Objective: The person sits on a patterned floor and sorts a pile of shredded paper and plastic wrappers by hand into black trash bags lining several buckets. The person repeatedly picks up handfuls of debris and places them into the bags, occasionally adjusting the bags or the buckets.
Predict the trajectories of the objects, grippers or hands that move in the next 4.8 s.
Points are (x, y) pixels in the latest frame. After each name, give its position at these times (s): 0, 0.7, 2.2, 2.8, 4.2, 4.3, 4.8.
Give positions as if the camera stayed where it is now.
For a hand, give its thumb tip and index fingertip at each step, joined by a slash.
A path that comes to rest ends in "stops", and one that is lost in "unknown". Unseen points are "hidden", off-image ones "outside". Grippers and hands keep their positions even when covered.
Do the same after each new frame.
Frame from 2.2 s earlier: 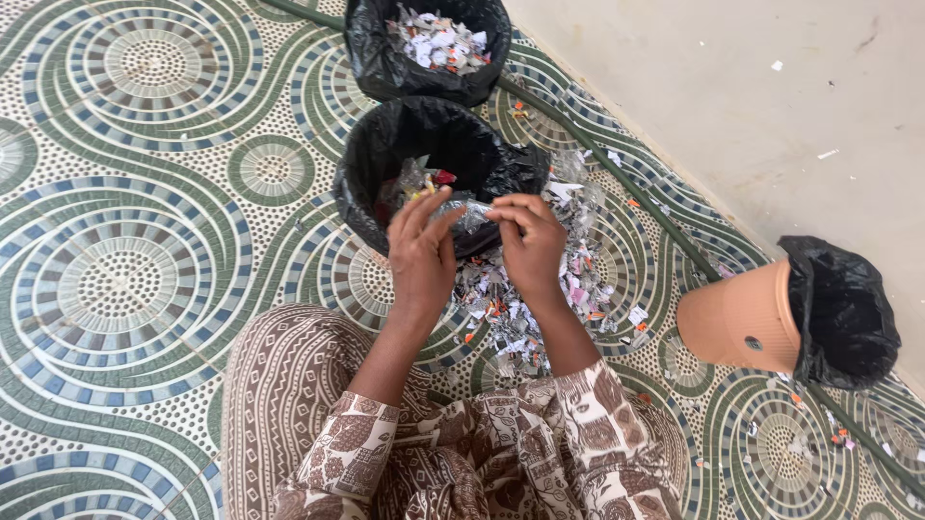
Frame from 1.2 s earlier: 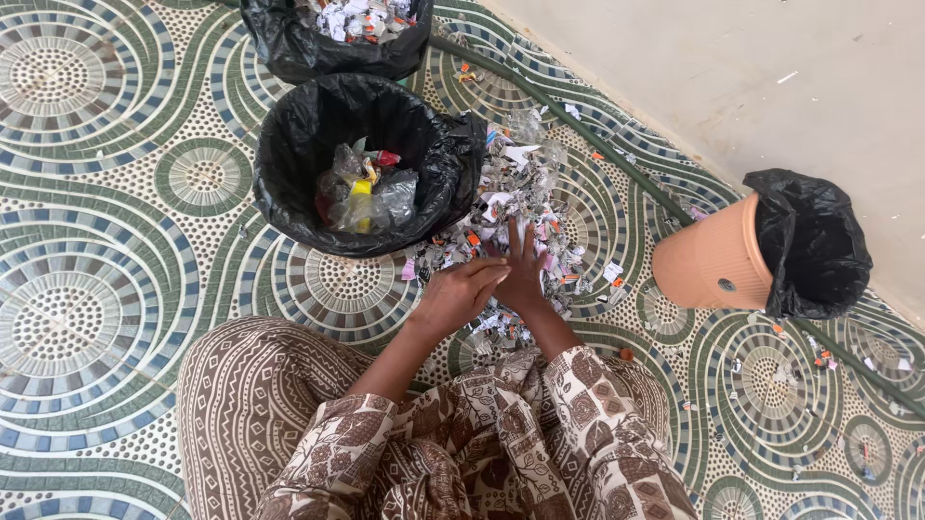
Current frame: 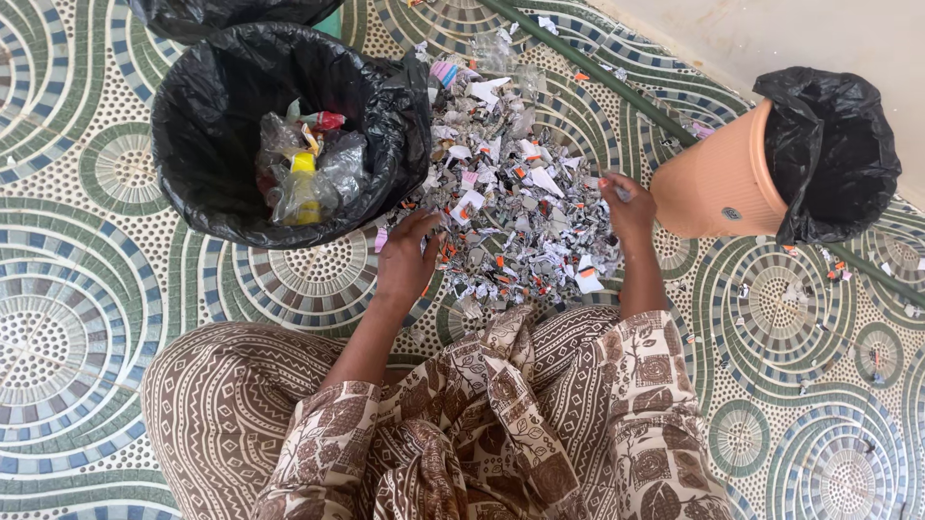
crinkled clear plastic film: hidden hidden (472, 231) (293, 135) (301, 170) stops
left hand: (438, 236)/(437, 216) (440, 257)/(439, 221) (463, 249)/(453, 221) (279, 185)/(255, 135) (445, 231)/(450, 210) (433, 236)/(432, 210) (449, 240)/(440, 213)
right hand: (599, 184)/(608, 177) (490, 242)/(474, 229) (483, 226)/(484, 213) (308, 146)/(279, 131) (481, 214)/(475, 200) (475, 216)/(470, 198) (458, 243)/(458, 225)

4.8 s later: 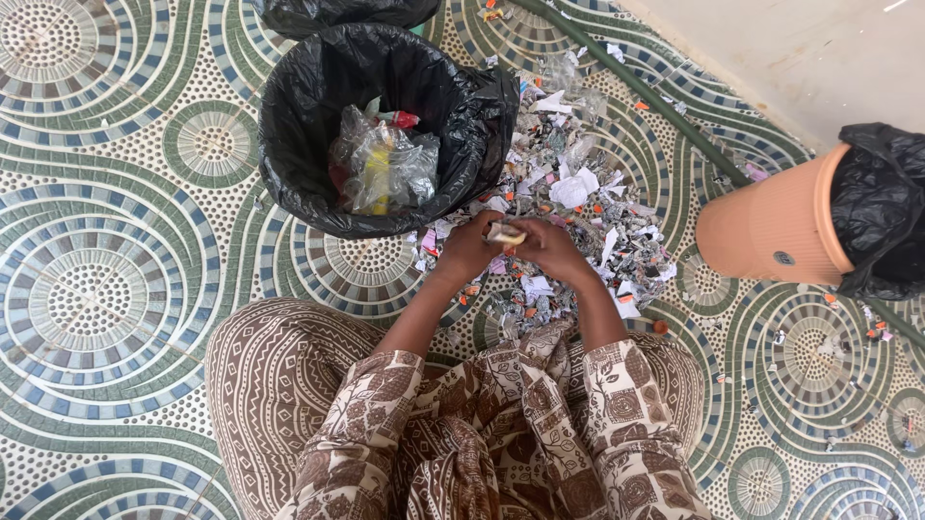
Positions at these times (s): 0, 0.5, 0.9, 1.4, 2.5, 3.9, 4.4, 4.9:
orange and white wrapper: (506, 234) (511, 245) (520, 216) (405, 136) (401, 129) stops
left hand: (503, 249)/(496, 222) (503, 228)/(493, 235) (514, 228)/(500, 210) (373, 197)/(373, 147) (512, 243)/(520, 237) (421, 185)/(406, 149) (474, 208)/(491, 185) (473, 210)/(497, 203)
right hand: (512, 253)/(512, 235) (531, 238)/(529, 232) (543, 213)/(532, 195) (396, 161)/(390, 146) (556, 167)/(591, 128) (422, 170)/(405, 142) (499, 187)/(509, 158) (448, 213)/(462, 183)

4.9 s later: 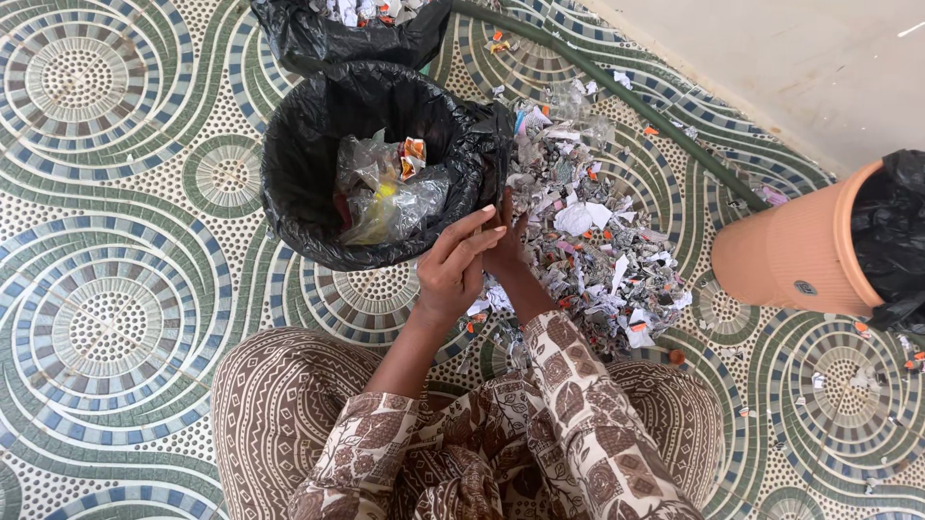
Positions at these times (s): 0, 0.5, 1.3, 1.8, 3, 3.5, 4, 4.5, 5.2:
crushed clear plastic piece: hidden hidden (574, 107) (561, 120) hidden (528, 265) (510, 294) (514, 300) (522, 324)
left hand: (477, 235)/(499, 227) (508, 268)/(518, 244) (494, 242)/(486, 226) (502, 248)/(489, 222) (501, 256)/(491, 235) (506, 302)/(505, 230) (499, 315)/(496, 272) (501, 310)/(485, 268) (500, 336)/(499, 297)
right hand: (464, 238)/(477, 209) (488, 305)/(495, 273) (566, 133)/(589, 109) (547, 128)/(565, 112) (496, 205)/(492, 168) (547, 293)/(552, 286) (517, 305)/(525, 284) (518, 313)/(519, 295) (517, 352)/(524, 300)

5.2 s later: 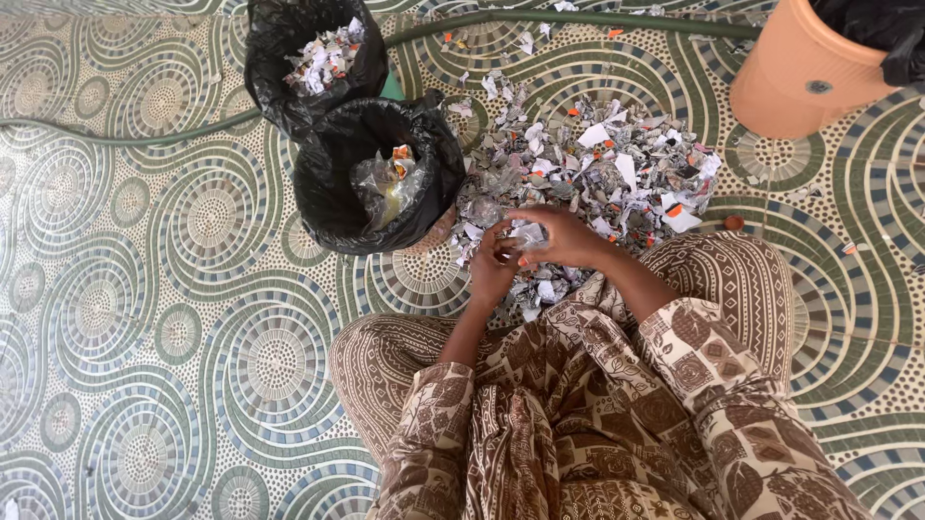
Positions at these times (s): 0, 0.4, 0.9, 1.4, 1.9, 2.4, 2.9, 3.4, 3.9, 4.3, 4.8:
crushed clear plastic piece: (523, 235) (522, 239) (543, 250) (509, 224) (522, 235) (513, 242) (382, 205) (344, 185) (381, 196) stops
left hand: (520, 256)/(505, 225) (517, 248)/(510, 228) (530, 255)/(535, 247) (501, 240)/(500, 236) (510, 253)/(500, 223) (489, 247)/(493, 234) (334, 234)/(327, 204) (343, 205)/(349, 208) (344, 198)/(337, 184) (477, 247)/(460, 215) (478, 244)/(451, 210)
right hand: (524, 257)/(514, 215) (538, 223)/(527, 200) (551, 216)/(543, 213) (534, 232)/(537, 225) (532, 243)/(532, 235) (525, 236)/(521, 227) (412, 189)/(398, 190) (367, 207)/(368, 204) (430, 172)/(426, 164) (518, 219)/(507, 200) (492, 244)/(472, 209)

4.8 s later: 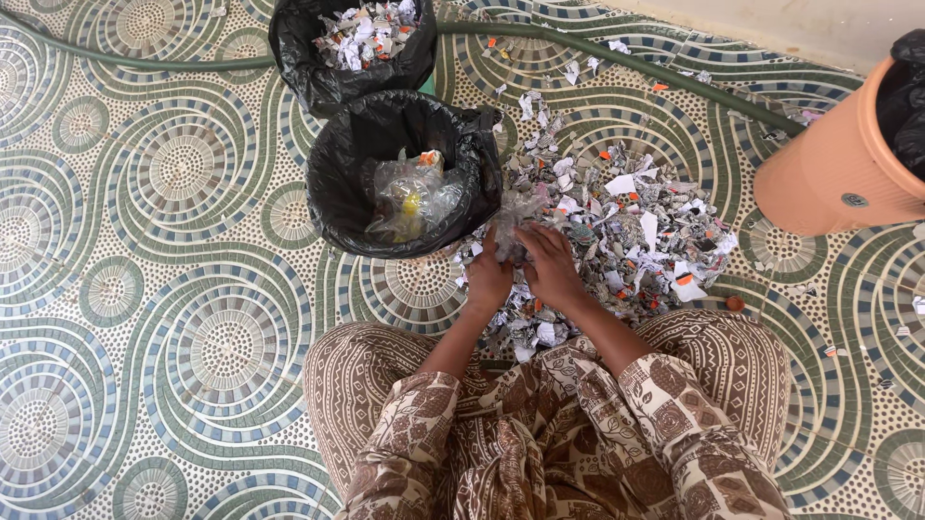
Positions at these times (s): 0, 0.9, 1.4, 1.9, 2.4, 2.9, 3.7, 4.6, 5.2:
clear plastic cup: (513, 231) (513, 241) (508, 234) (502, 200) (399, 174) (409, 155) stops
clear plastic bag scrap: hidden hidden hidden hidden hidden hidden (516, 207) (531, 221) (526, 222)
left hand: (509, 262)/(490, 222) (506, 265)/(498, 228) (507, 262)/(495, 223) (487, 249)/(487, 212) (381, 208)/(388, 179) (405, 200)/(397, 178) (504, 245)/(492, 209) (518, 233)/(518, 223) (518, 239)/(508, 217)
right hand: (528, 265)/(518, 227) (517, 276)/(520, 233) (520, 268)/(517, 228) (504, 243)/(504, 206) (410, 219)/(406, 204) (432, 176)/(432, 174) (520, 241)/(519, 222) (538, 233)/(539, 212) (541, 228)/(540, 221)

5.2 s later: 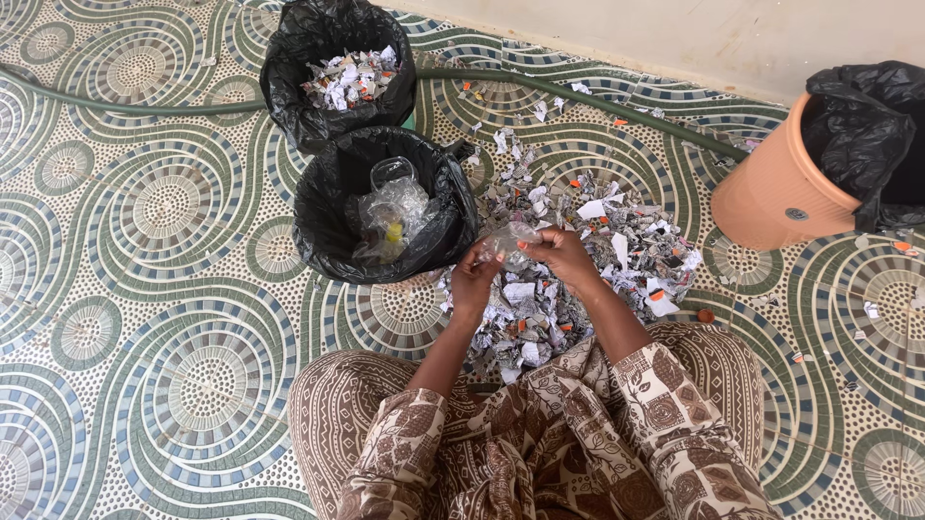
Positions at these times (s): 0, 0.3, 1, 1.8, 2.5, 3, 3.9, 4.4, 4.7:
clear plastic bag scrap: (509, 244) (505, 249) (511, 249) (443, 227) (382, 209) (403, 217) stops
small clear plastic piece: hidden hidden hidden hidden hidden hidden (547, 228) (531, 251) (525, 257)
left hand: (501, 261)/(491, 240) (495, 259)/(490, 251) (490, 252)/(491, 243) (429, 240)/(423, 220) (372, 227)/(371, 229) (432, 226)/(436, 217) (542, 286)/(545, 278) (537, 275)/(513, 244) (528, 272)/(518, 253)
right hand: (523, 249)/(522, 243) (521, 247)/(524, 220) (543, 227)/(533, 231) (469, 232)/(465, 216) (384, 226)/(381, 209) (557, 233)/(555, 224) (568, 224)/(569, 214) (549, 249)/(541, 236) (575, 235)/(559, 220)

